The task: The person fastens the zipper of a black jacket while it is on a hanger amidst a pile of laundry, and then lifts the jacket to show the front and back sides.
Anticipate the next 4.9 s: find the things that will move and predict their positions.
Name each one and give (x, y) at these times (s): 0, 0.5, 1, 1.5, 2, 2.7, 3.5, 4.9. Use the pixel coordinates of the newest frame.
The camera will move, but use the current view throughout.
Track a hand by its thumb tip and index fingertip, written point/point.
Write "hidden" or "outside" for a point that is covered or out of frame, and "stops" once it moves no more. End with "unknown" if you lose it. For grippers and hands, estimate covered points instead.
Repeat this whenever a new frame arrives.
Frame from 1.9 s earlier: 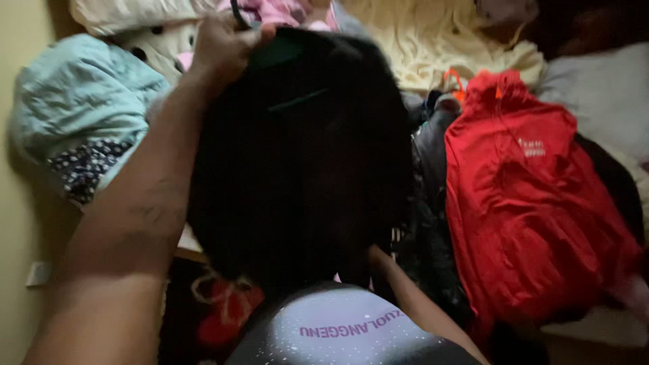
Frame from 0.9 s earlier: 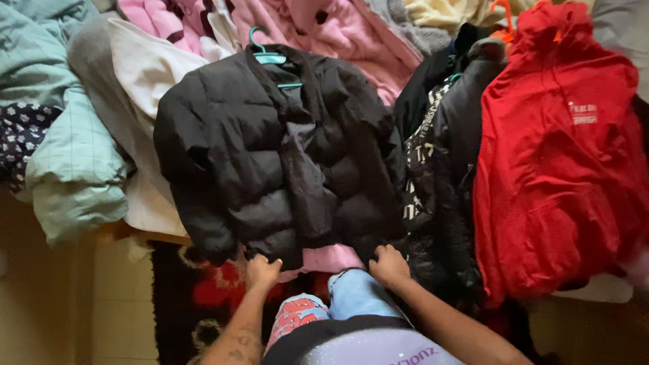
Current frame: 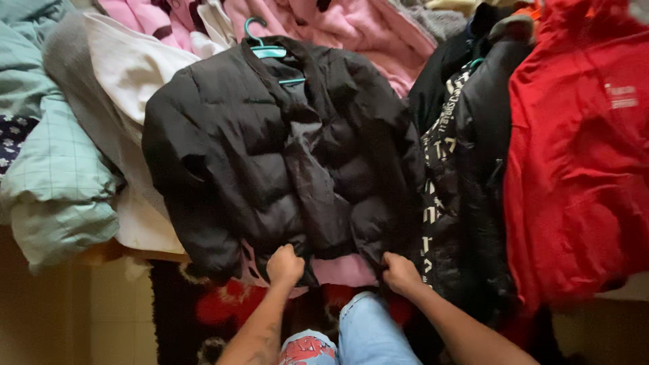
black puffer jacket on a teal hanger: (294, 162) (321, 206) (280, 222) (286, 229) (280, 230) (269, 235) (261, 230) (269, 211)
left hand: (298, 259)/(290, 254) (295, 286)/(291, 278) (297, 272)/(300, 264) (331, 294)/(314, 255) (302, 277)/(295, 268) (309, 277)/(307, 270) (291, 278)/(290, 277) (290, 282)/(287, 280)
right hand: (387, 272)/(386, 263) (420, 301)/(407, 273) (339, 268)/(332, 258) (328, 304)/(322, 253) (338, 272)/(331, 262) (325, 280)/(312, 271) (327, 278)/(308, 270) (315, 254)/(316, 250)

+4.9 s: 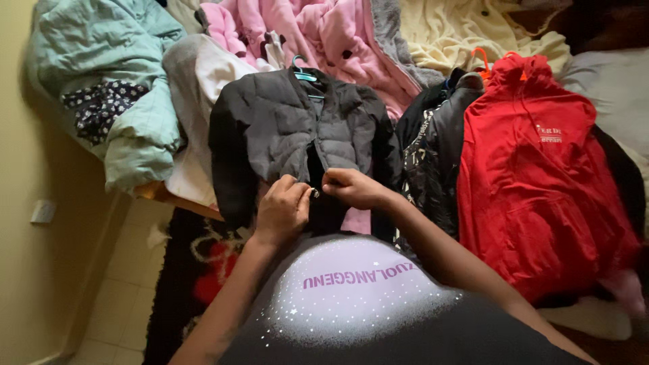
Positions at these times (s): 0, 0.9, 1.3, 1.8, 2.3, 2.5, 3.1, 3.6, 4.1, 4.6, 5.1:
left hand: (309, 192)/(306, 191) (323, 190)/(324, 190) (321, 196)/(322, 202) (326, 198)/(325, 203) (327, 203)/(325, 206) (323, 192)/(324, 195) (317, 173)/(322, 176) (324, 182)/(327, 189) (310, 182)/(306, 172) (320, 185)/(321, 179) (320, 186)/(321, 180)
right hand: (327, 190)/(328, 189) (332, 181)/(332, 186) (329, 188)/(331, 192) (331, 195)/(332, 195) (332, 197)/(334, 198) (329, 188)/(328, 186) (318, 218)/(326, 166) (331, 192)/(327, 181) (335, 187)/(336, 181) (339, 183)/(335, 181) (335, 190)/(332, 176)

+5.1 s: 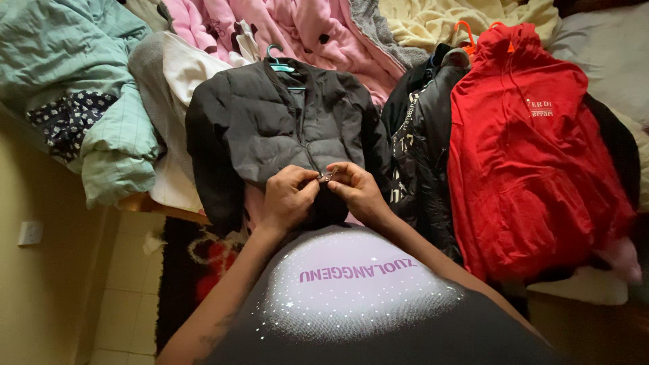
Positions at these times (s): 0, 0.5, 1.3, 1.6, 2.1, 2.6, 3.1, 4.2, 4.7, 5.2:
left hand: (315, 181)/(316, 174) (315, 182)/(315, 177) (314, 180)/(311, 178) (312, 179)/(309, 178) (308, 178)/(304, 180) (312, 181)/(307, 182) (312, 179)/(307, 180) (315, 179)/(313, 177) stops

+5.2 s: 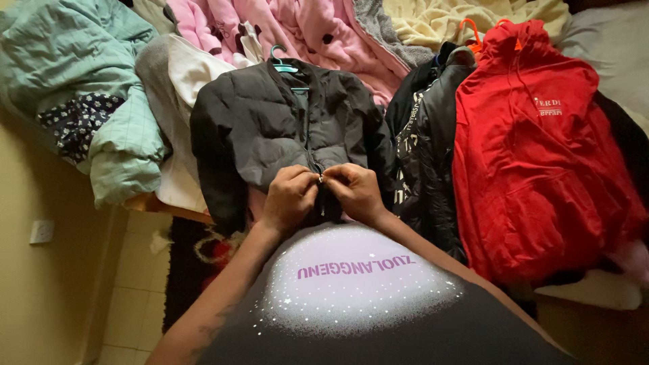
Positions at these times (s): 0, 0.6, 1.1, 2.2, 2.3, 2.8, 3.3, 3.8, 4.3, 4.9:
black puffer jacket on a teal hanger: (295, 130) (293, 130) (288, 129) (287, 129) (286, 129) (287, 129) (287, 132) (287, 133) (281, 132) (281, 133)
right hand: (326, 178)/(326, 173) (331, 170)/(329, 168) (325, 177)/(324, 172) (326, 174)/(324, 170) (325, 175)/(323, 171) (323, 174)/(323, 170) (328, 178)/(323, 157) (329, 174)/(324, 167) (323, 187)/(321, 184) (324, 182)/(325, 181)

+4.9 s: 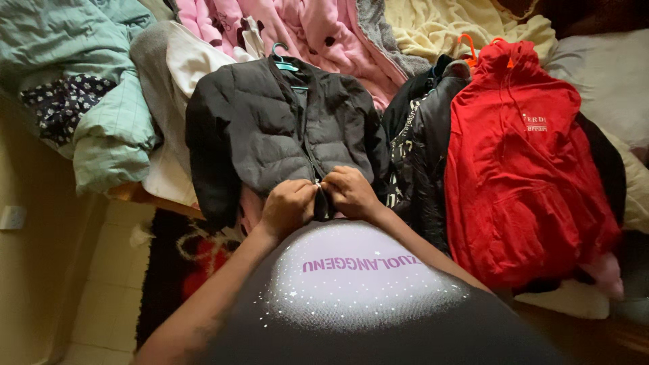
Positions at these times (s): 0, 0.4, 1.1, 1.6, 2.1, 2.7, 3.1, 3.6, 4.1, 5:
left hand: (313, 194)/(313, 191) (313, 191)/(309, 192) (306, 184)/(303, 181) (325, 178)/(323, 178) (321, 181)/(320, 178) (322, 187)/(321, 184) (318, 180)/(317, 178) (302, 172)/(303, 173) (309, 242)/(287, 212) (295, 203)/(282, 198)
right hand: (326, 186)/(327, 186) (323, 186)/(328, 188) (326, 194)/(325, 192) (330, 188)/(331, 185) (332, 185)/(333, 184) (344, 172)/(345, 168) (330, 204)/(334, 192) (356, 177)/(356, 178) (370, 184)/(371, 185) (369, 193)/(370, 194)

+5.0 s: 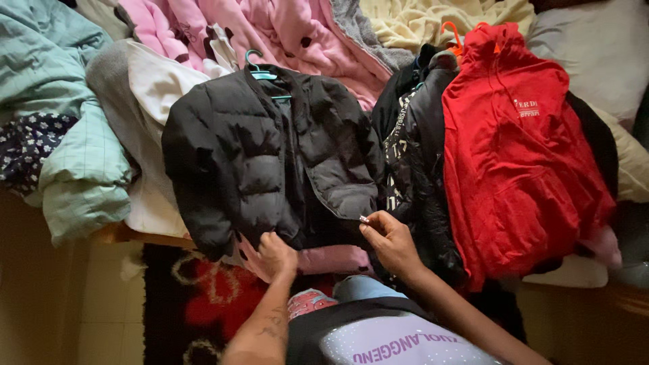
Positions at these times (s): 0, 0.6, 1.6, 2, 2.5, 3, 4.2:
black puffer jacket on a teal hanger: (276, 160) (284, 167) (284, 178) (286, 180) (286, 177) (284, 179) (287, 171)
left hand: (284, 235)/(270, 231) (286, 204)/(283, 191) (330, 226)/(326, 221) (332, 247)/(331, 213) (335, 233)/(334, 222) (311, 207)/(310, 199) (314, 216)/(311, 214)
right hand: (364, 227)/(365, 227) (347, 217)/(348, 213) (333, 212)/(336, 211) (349, 199)/(351, 199) (345, 197)/(350, 196) (339, 208)/(337, 202) (330, 212)/(326, 207)

